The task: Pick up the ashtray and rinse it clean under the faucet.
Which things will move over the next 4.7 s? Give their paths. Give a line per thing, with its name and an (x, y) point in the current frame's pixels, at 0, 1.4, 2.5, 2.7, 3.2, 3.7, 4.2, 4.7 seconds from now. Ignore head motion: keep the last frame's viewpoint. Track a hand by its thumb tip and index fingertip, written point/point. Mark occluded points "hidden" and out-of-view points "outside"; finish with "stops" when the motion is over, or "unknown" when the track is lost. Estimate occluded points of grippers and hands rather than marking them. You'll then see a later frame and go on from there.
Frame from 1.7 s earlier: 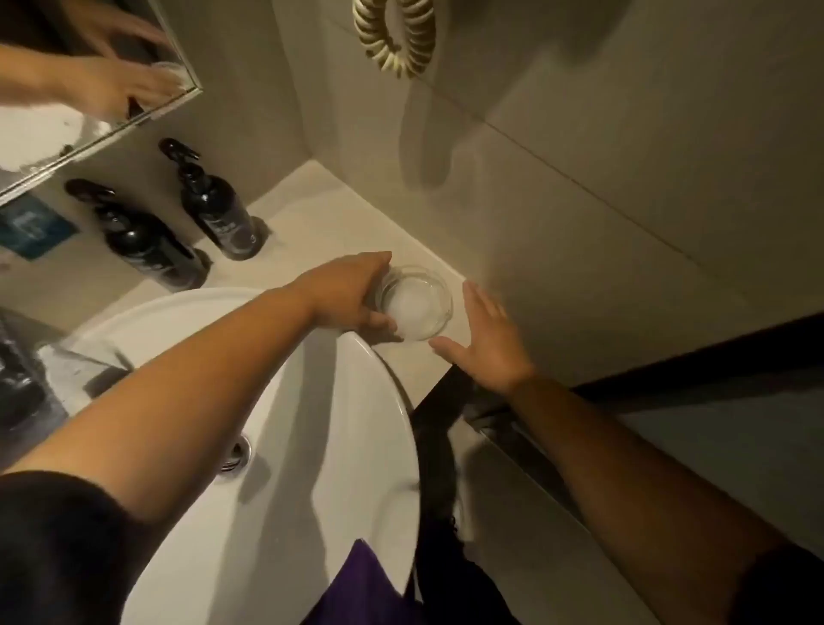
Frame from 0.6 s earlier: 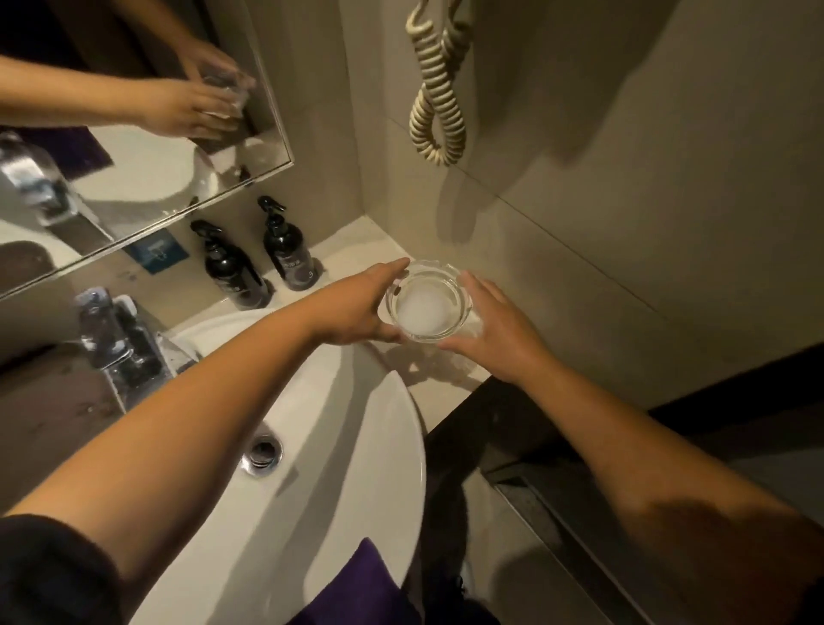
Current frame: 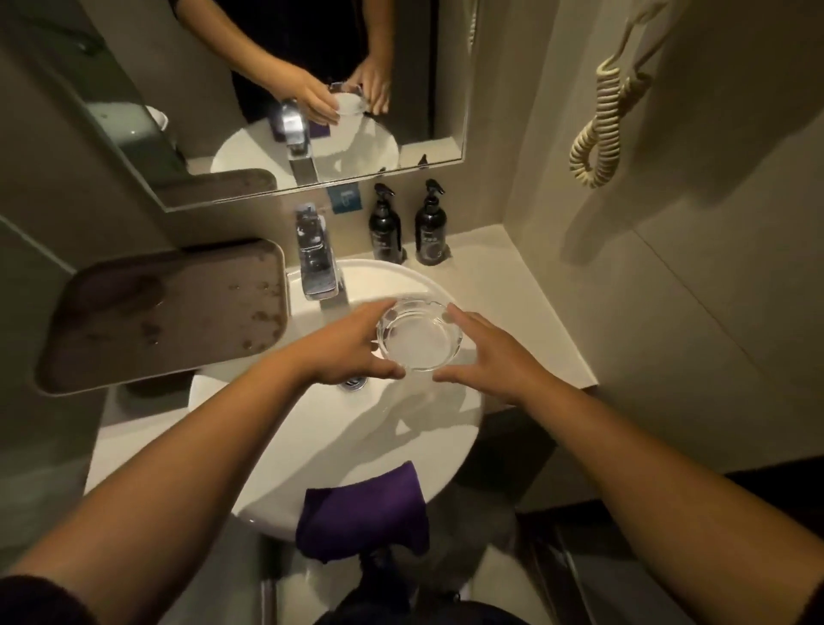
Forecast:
clear glass ashtray: (418, 335) (342, 350) (337, 337) (338, 339) (345, 362) (346, 356) (346, 363) (352, 357)
left hand: (405, 373)/(402, 296) (306, 333)/(325, 330) (308, 320)/(325, 320) (324, 338)/(329, 325) (317, 339)/(321, 353) (322, 330)/(322, 349) (325, 334)/(324, 355) (326, 331)/(328, 354)
right hand: (430, 374)/(444, 303) (310, 258)/(292, 207) (348, 273)/(359, 279) (359, 340)/(352, 354) (358, 343)/(358, 358) (359, 331)/(350, 342) (355, 337)/(338, 337) (359, 331)/(344, 337)

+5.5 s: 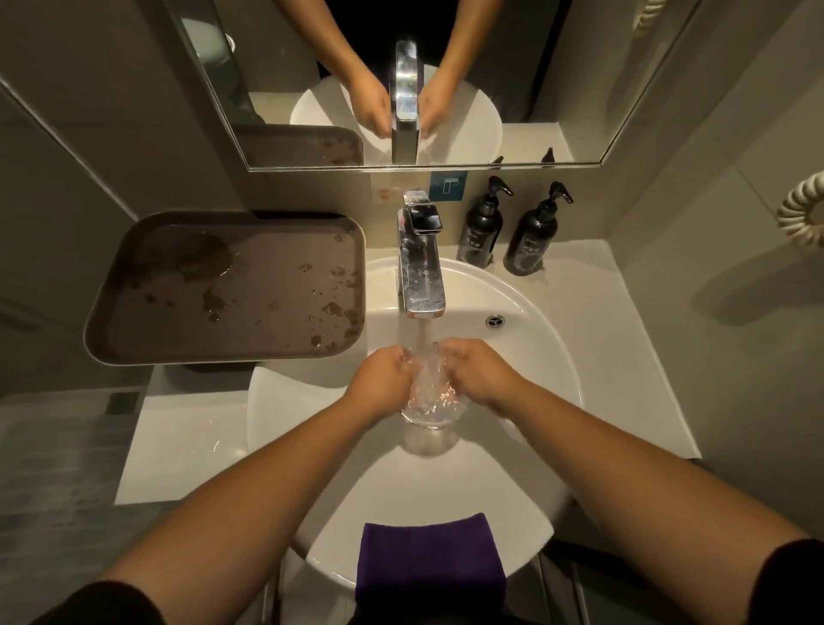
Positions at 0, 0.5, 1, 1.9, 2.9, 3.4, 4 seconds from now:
clear glass ashtray: (433, 387) (434, 385) (424, 382) (428, 365) (431, 367) (420, 377) (414, 383)
left hand: (412, 361)/(417, 375) (410, 364)/(413, 386) (408, 351)/(406, 379) (431, 362)/(425, 327) (422, 341)/(416, 365) (395, 328)/(413, 357) (384, 350)/(387, 369)
right hand: (444, 371)/(420, 365) (442, 365)/(429, 371) (433, 361)/(432, 374) (443, 346)/(430, 335) (461, 324)/(442, 355) (446, 327)/(434, 355) (434, 347)/(433, 358)

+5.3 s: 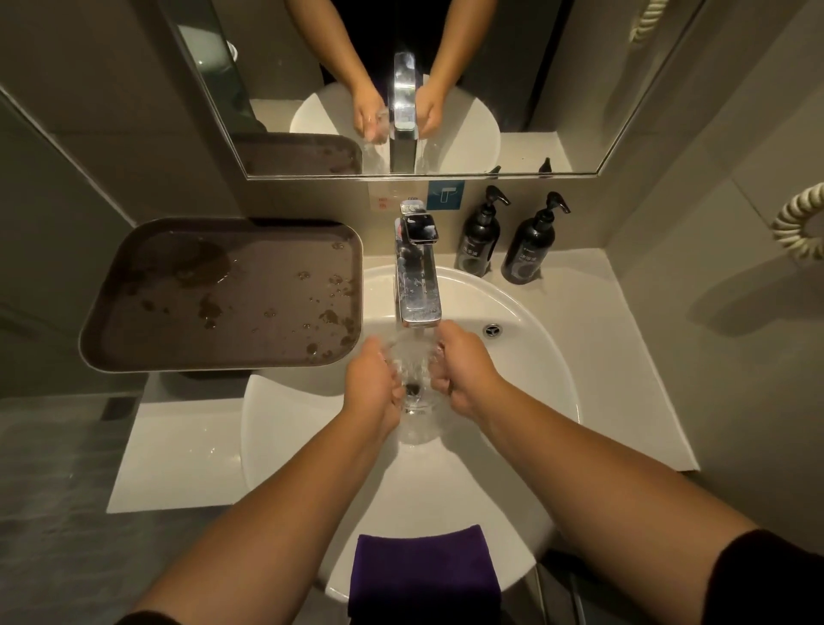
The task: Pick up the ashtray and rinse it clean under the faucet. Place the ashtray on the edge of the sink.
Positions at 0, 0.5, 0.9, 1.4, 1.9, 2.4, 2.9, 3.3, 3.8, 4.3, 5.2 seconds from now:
clear glass ashtray: (413, 371) (415, 374) (415, 380) (417, 375) (421, 382) (423, 375) (415, 384) (423, 403) (404, 409) (267, 449) (200, 440)
left hand: (383, 343)/(394, 356) (381, 344)/(392, 359) (385, 346)/(389, 359) (383, 345)/(398, 361) (389, 352)/(401, 361) (392, 364)/(406, 361) (370, 352)/(375, 377) (387, 352)/(402, 393) (365, 408)/(385, 409) (190, 466)/(207, 465) (125, 450)/(134, 449)
right hand: (434, 333)/(431, 344) (432, 331)/(432, 343) (424, 337)/(424, 348) (425, 332)/(421, 344) (436, 338)/(442, 345) (374, 223)/(374, 247) (468, 295)/(461, 298) (456, 361)/(432, 415) (442, 406)/(429, 371) (283, 443)/(287, 424) (204, 451)/(211, 420)

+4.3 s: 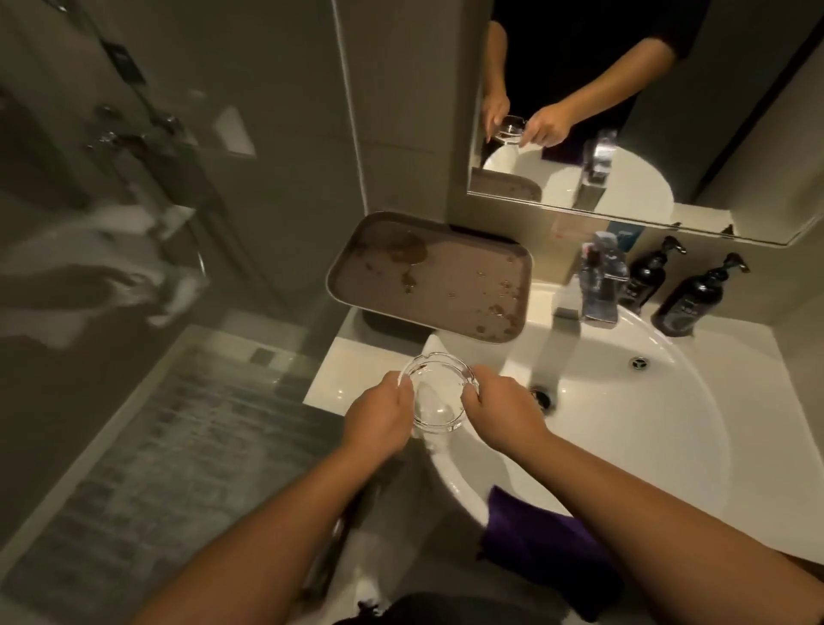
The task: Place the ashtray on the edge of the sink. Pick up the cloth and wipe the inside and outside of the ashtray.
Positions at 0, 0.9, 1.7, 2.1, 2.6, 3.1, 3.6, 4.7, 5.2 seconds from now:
clear glass ashtray: (436, 392) (366, 379) (362, 380) stops
purple cloth: (547, 552) (547, 552) (547, 552) (547, 552) (531, 541) (525, 539) (510, 531) (360, 365) (362, 374)
left hand: (405, 372)/(404, 382) (332, 362)/(330, 366) (343, 371)/(332, 356) (443, 453)/(444, 395) (529, 586)/(530, 515) (523, 568)/(526, 534) (487, 523)/(496, 509) (315, 369)/(317, 381) (329, 358)/(323, 366)
right hand: (469, 381)/(466, 373) (379, 383)/(386, 363) (382, 370)/(392, 362) (505, 460)/(519, 428) (539, 600)/(539, 526) (543, 578)/(527, 529) (534, 546)/(527, 545) (372, 386)/(352, 367) (362, 393)/(354, 378)

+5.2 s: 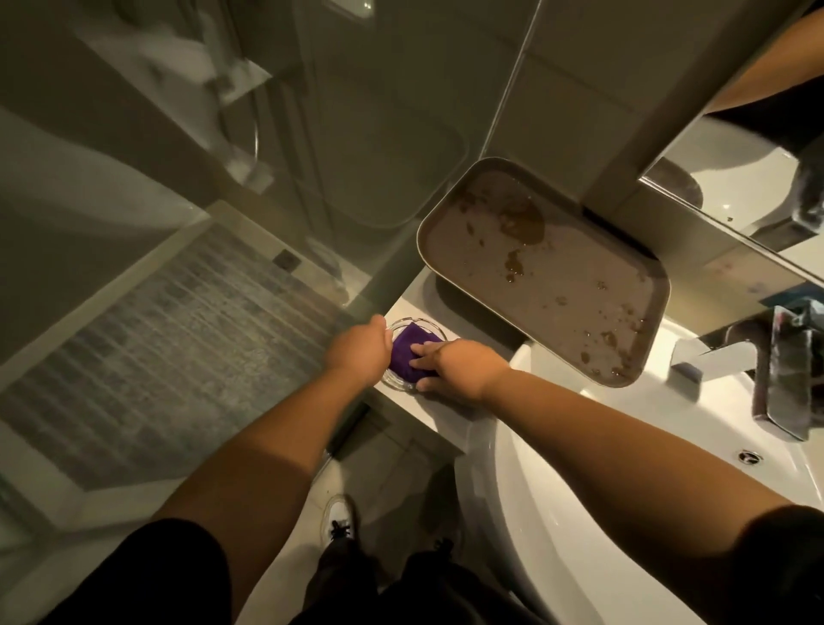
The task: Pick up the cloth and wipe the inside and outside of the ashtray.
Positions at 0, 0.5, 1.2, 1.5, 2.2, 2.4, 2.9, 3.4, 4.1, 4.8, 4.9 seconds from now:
left hand: (387, 323)/(374, 328) (379, 345)/(370, 354) (378, 340)/(368, 343) (380, 330)/(383, 325) (384, 331)/(381, 327) (376, 340)/(376, 332) (392, 328)/(384, 326) (391, 335)/(379, 336) stops
right hand: (418, 382)/(408, 357) (418, 394)/(407, 368) (416, 396)/(407, 375) (444, 385)/(422, 362) (433, 389)/(418, 365) (413, 389)/(409, 364) (428, 386)/(414, 366) (423, 389)/(419, 371) (422, 385)/(420, 366) (422, 381)/(426, 373) (422, 382)/(423, 362)

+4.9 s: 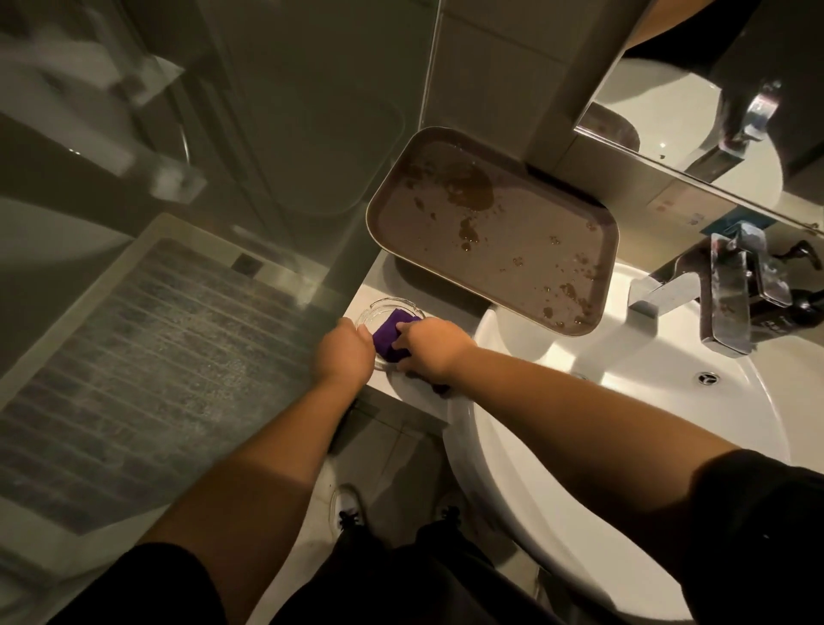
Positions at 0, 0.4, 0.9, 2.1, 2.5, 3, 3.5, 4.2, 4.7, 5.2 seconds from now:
clear glass ashtray: (390, 332) (391, 331) (391, 333) (391, 330) (393, 328) (394, 323) (393, 333) (433, 325) (482, 285) (502, 252)
purple cloth: (394, 334) (396, 332) (393, 333) (394, 329) (395, 328) (394, 328) (440, 330) (508, 313) (549, 273) (561, 248)
left hand: (357, 324)/(346, 331) (366, 305)/(354, 306) (364, 306)/(349, 315) (352, 322)/(349, 312) (362, 306)/(354, 305) (354, 322)/(349, 312) (350, 331)/(350, 315) (389, 290)/(402, 291) (431, 225)/(457, 231) (450, 214)/(471, 214)
right hand: (397, 363)/(395, 344) (416, 355)/(394, 331) (409, 363)/(392, 339) (398, 359)/(395, 343) (417, 352)/(394, 327) (402, 359)/(396, 357) (437, 306)/(434, 310) (504, 290)/(486, 261) (529, 212)/(504, 173) (570, 242)/(594, 183)

